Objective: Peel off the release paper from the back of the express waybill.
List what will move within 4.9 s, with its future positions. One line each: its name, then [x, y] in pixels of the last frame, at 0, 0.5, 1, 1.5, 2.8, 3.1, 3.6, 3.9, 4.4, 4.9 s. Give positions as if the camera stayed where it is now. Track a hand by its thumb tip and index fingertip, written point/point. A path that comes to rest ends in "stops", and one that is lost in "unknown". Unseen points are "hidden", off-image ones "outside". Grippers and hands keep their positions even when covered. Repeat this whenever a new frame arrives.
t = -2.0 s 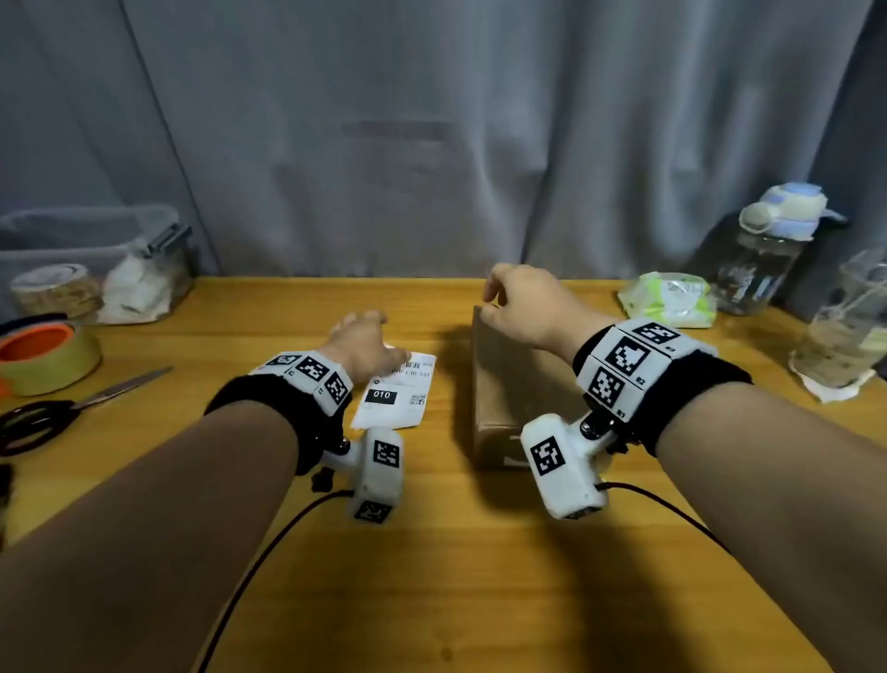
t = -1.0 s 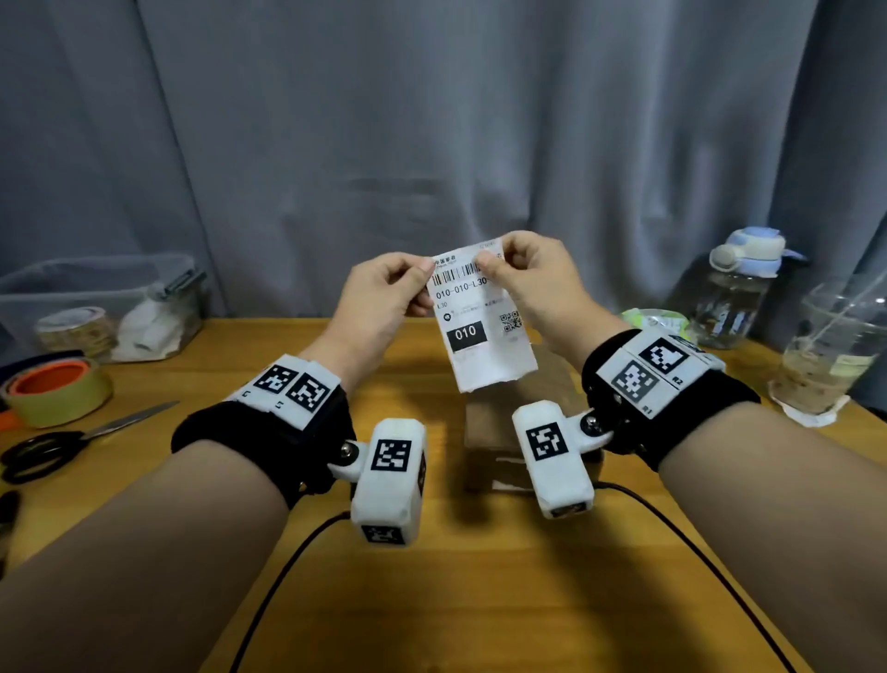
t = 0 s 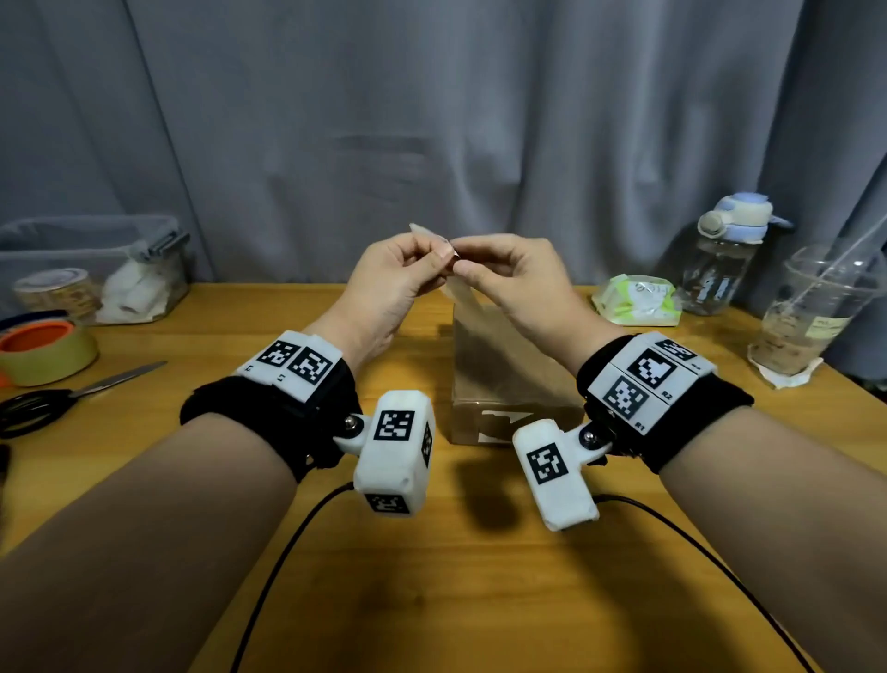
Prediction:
white printed express waybill: [446, 264] [452, 288] [447, 287] [442, 239] [486, 337] [488, 334] [488, 316] [460, 335] [454, 337] [450, 349]
left hand: [450, 250]/[455, 256] [454, 252]/[466, 261] [452, 254]/[460, 263] [451, 247]/[459, 260] [455, 281]/[460, 300] [458, 282]/[462, 301] [454, 284]/[461, 296] [460, 283]/[472, 292] [456, 283]/[466, 296] [452, 296]/[465, 307]
right hand: [458, 266]/[452, 246] [468, 260]/[456, 245] [464, 262]/[451, 250] [463, 262]/[461, 266] [465, 276]/[460, 287] [466, 274]/[462, 285] [464, 273]/[471, 272] [462, 289]/[466, 289] [466, 290]/[461, 296] [462, 307]/[458, 305]

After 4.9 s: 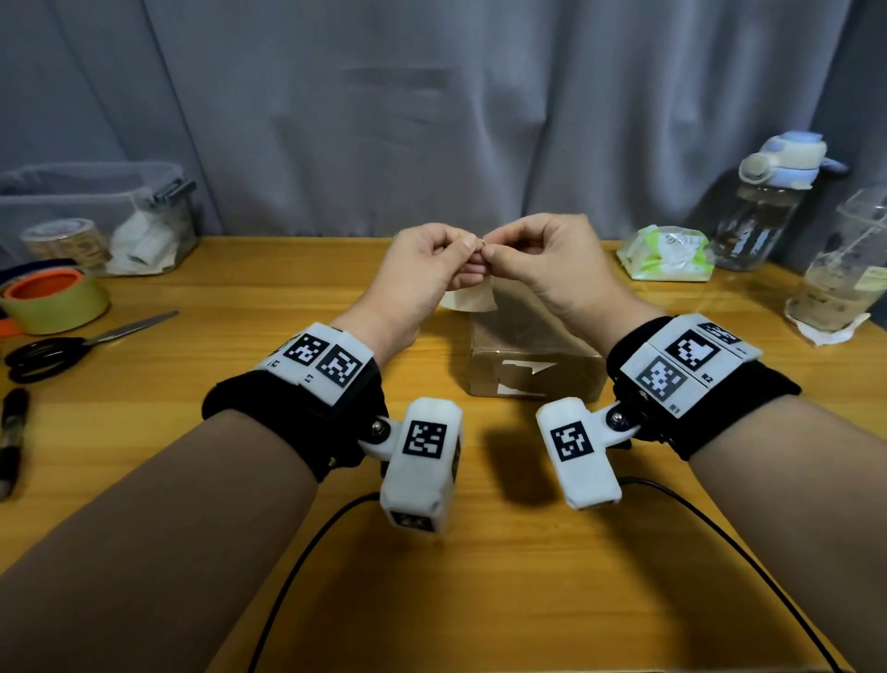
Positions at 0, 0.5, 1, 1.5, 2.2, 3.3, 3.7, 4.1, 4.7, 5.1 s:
white printed express waybill: [471, 294] [474, 287] [472, 289] [465, 279] [466, 281] [449, 246] [449, 242] [452, 248] [446, 228] [447, 251]
left hand: [473, 237]/[487, 250] [474, 239]/[483, 248] [467, 239]/[481, 249] [470, 238]/[477, 249] [479, 231]/[478, 256] [439, 242]/[444, 257] [447, 245]/[451, 262] [428, 239]/[434, 259] [442, 248]/[440, 255] [431, 260]/[436, 265]
right hand: [484, 249]/[480, 247] [480, 239]/[476, 239] [476, 242]/[471, 241] [480, 245]/[473, 245] [474, 241]/[467, 252] [451, 245]/[455, 258] [449, 241]/[452, 258] [462, 235]/[460, 252] [437, 242]/[437, 261] [446, 253]/[447, 268]

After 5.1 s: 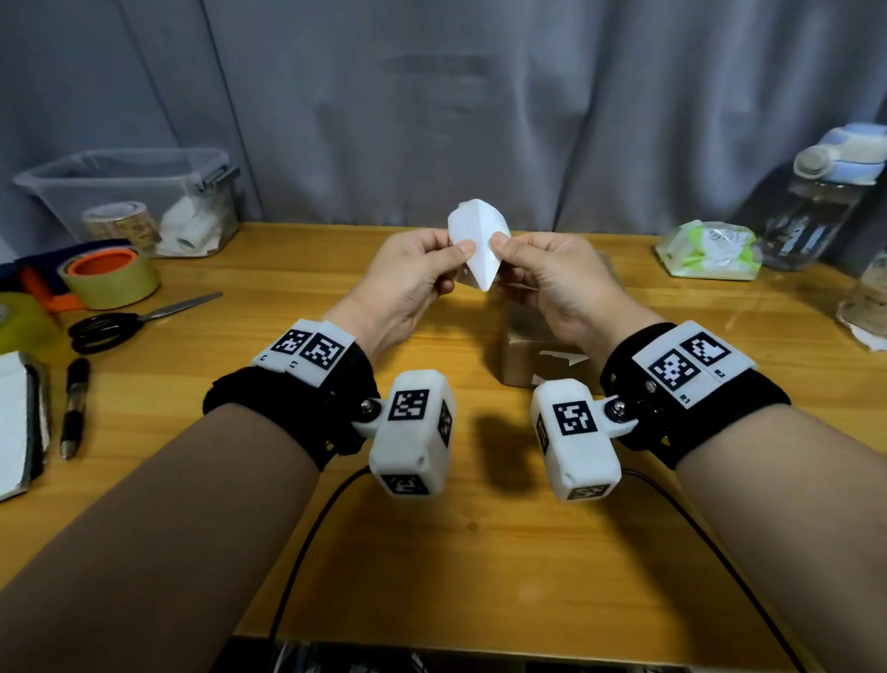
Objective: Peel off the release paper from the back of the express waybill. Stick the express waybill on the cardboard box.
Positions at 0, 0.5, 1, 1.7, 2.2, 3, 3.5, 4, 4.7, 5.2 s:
white printed express waybill: [489, 239] [494, 223] [489, 240] [489, 248] [487, 247] [510, 228] [511, 230] [578, 202] [596, 237] [497, 242]
white release paper: [464, 233] [470, 225] [458, 247] [432, 261] [418, 272] [406, 263] [401, 267] [372, 275] [381, 313] [386, 338]
brown cardboard box: [549, 333] [549, 333] [549, 333] [549, 333] [549, 333] [549, 333] [549, 333] [549, 333] [560, 312] [466, 329]
left hand: [472, 247]/[477, 252] [476, 241]/[477, 256] [449, 237]/[452, 256] [421, 259]/[416, 263] [400, 278]/[389, 280] [373, 271]/[367, 281] [366, 276]/[365, 286] [364, 275]/[365, 286] [495, 271]/[482, 266] [438, 301]/[418, 283]
right hand: [488, 240]/[488, 255] [488, 230]/[485, 244] [495, 230]/[499, 246] [504, 230]/[506, 242] [512, 220]/[510, 230] [559, 195]/[560, 216] [562, 192]/[562, 210] [600, 183]/[606, 207] [608, 211]/[603, 226] [510, 217]/[503, 232]

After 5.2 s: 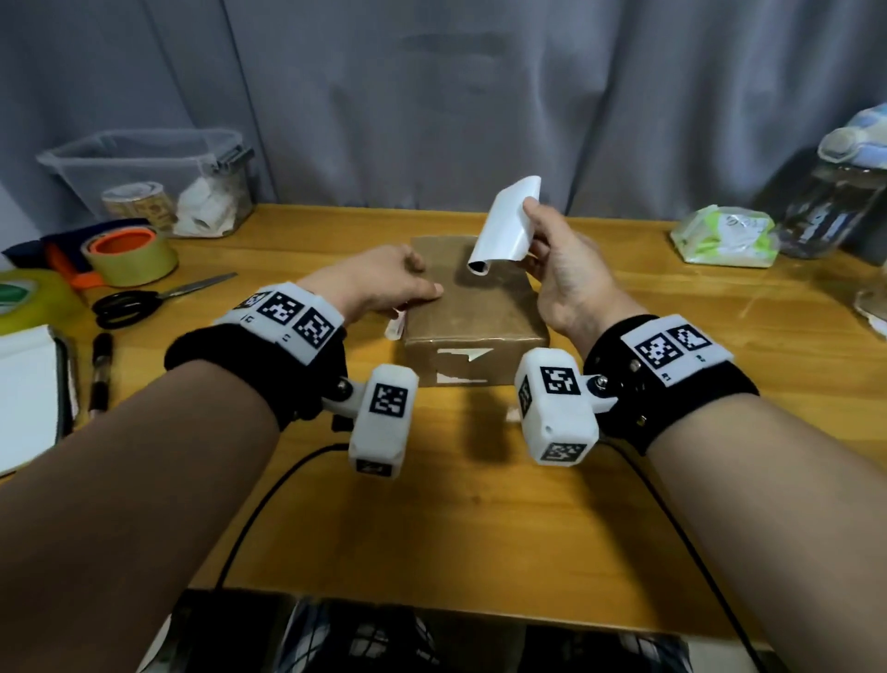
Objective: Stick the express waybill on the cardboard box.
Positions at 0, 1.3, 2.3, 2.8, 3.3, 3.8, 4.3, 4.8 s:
white printed express waybill: [506, 225] [461, 229] [465, 262] [463, 263] [460, 264] [458, 266] [466, 277] [467, 277]
left hand: [447, 284]/[427, 265] [443, 219]/[445, 230] [453, 248]/[442, 240] [453, 247]/[446, 240] [451, 249]/[443, 243] [449, 253]/[440, 248] [460, 271]/[431, 248] [445, 272]/[400, 220]
right hand: [519, 199]/[512, 215] [472, 265]/[473, 250] [480, 304]/[477, 296] [474, 303]/[474, 296] [467, 304]/[473, 296] [464, 304]/[469, 298] [501, 259]/[501, 292] [520, 255]/[509, 266]

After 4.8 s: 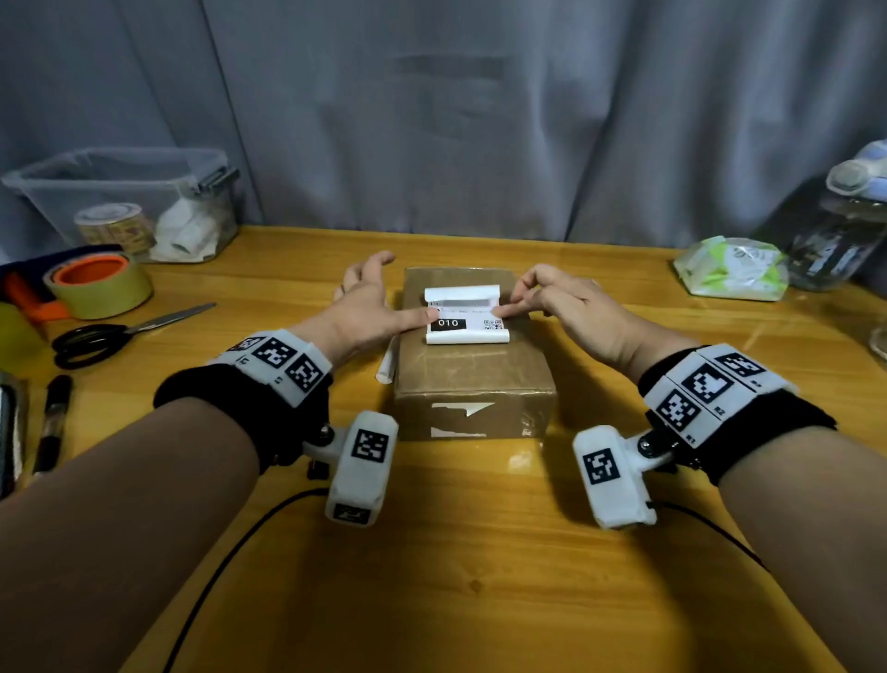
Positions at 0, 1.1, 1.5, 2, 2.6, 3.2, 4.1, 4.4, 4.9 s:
white printed express waybill: [466, 315] [460, 334] [460, 350] [462, 367] [462, 348] [464, 365] [453, 316] [452, 316] [444, 303]
left hand: [442, 310]/[393, 251] [471, 341]/[444, 264] [466, 354]/[444, 266] [489, 348]/[456, 273] [440, 346]/[399, 260] [467, 330]/[471, 315] [456, 315]/[460, 292] [456, 308]/[458, 285] [447, 292]/[431, 269]
right hand: [524, 294]/[511, 305] [488, 338]/[481, 322] [492, 353]/[482, 337] [487, 333]/[486, 320] [488, 340]/[524, 276] [487, 347]/[478, 332] [478, 315]/[466, 305] [477, 307]/[464, 292] [484, 299]/[488, 275]

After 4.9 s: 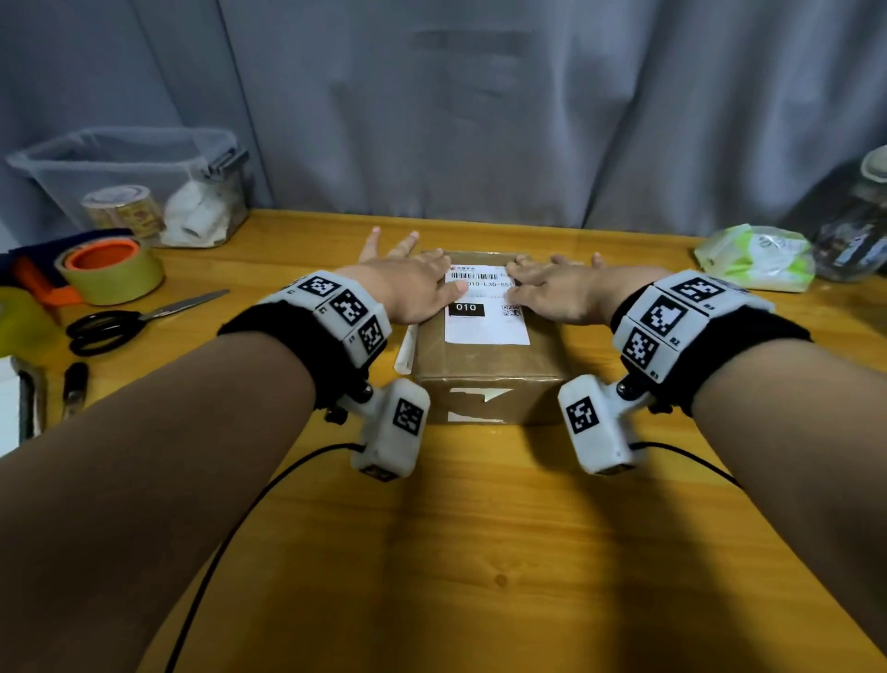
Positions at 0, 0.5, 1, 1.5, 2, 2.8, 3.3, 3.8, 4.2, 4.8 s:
left hand: [467, 281]/[448, 256] [451, 278]/[441, 258] [458, 277]/[450, 257] [471, 284]/[464, 258] [457, 337]/[447, 265] [423, 289]/[431, 264] [471, 291]/[475, 264] [445, 270]/[446, 258] [476, 296]/[467, 259] [475, 308]/[453, 273]
right hand: [504, 289]/[507, 263] [506, 281]/[514, 262] [489, 281]/[491, 260] [480, 276]/[478, 258] [492, 329]/[500, 268] [426, 328]/[433, 284] [480, 295]/[481, 263] [488, 280]/[490, 268] [478, 291]/[482, 260] [484, 312]/[491, 280]

